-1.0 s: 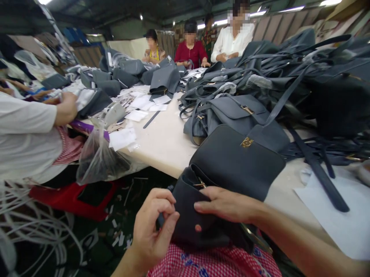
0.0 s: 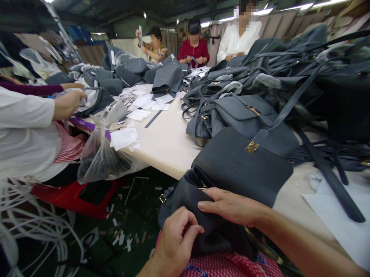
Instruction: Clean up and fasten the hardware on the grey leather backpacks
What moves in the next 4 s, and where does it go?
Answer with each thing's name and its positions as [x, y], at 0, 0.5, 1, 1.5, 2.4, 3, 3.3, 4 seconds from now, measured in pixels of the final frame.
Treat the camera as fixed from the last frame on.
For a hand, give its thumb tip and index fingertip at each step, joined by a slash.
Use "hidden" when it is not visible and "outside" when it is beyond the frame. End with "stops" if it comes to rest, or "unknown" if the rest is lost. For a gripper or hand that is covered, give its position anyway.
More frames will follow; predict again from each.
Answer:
grey leather backpack with gold clasp: [223, 196] [222, 195] [223, 195] [223, 195] [223, 196] [232, 200] [221, 199] [223, 197]
left hand: [196, 225]/[196, 235] [184, 239]/[178, 246] [195, 236]/[203, 233] [178, 203]/[180, 212] [196, 216]/[196, 227] [195, 206]/[210, 195] [273, 250]/[288, 247] [272, 250]/[284, 268]
right hand: [198, 207]/[195, 213] [197, 202]/[197, 211] [196, 204]/[196, 209] [196, 205]/[196, 208] [195, 205]/[194, 208] [300, 228]/[288, 241] [290, 264]/[269, 249] [299, 261]/outside

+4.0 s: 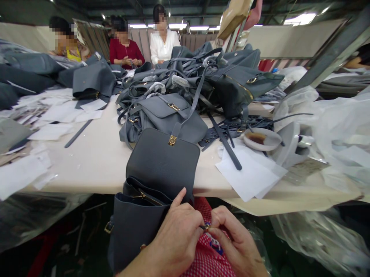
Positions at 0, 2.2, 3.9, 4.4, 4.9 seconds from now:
grey leather backpack with gold clasp: [153, 202] hidden [137, 219] [138, 227] [127, 237]
right hand: [211, 225]/[216, 239] [211, 139]/[206, 142] unknown

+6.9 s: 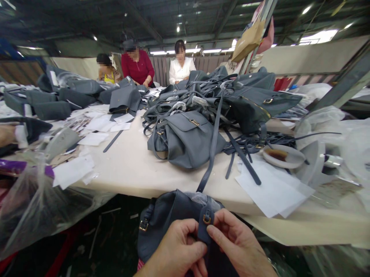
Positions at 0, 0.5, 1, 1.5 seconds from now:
narrow grey leather strap: [204, 250] [213, 255] [212, 250] [212, 245]
left hand: [211, 250]/[209, 244] [214, 232]/[208, 241] [208, 232]/[208, 240] [208, 230]/[208, 236]
right hand: [206, 228]/[212, 233] [209, 241]/[210, 226] [213, 232]/[218, 227] [210, 233]/[212, 227]

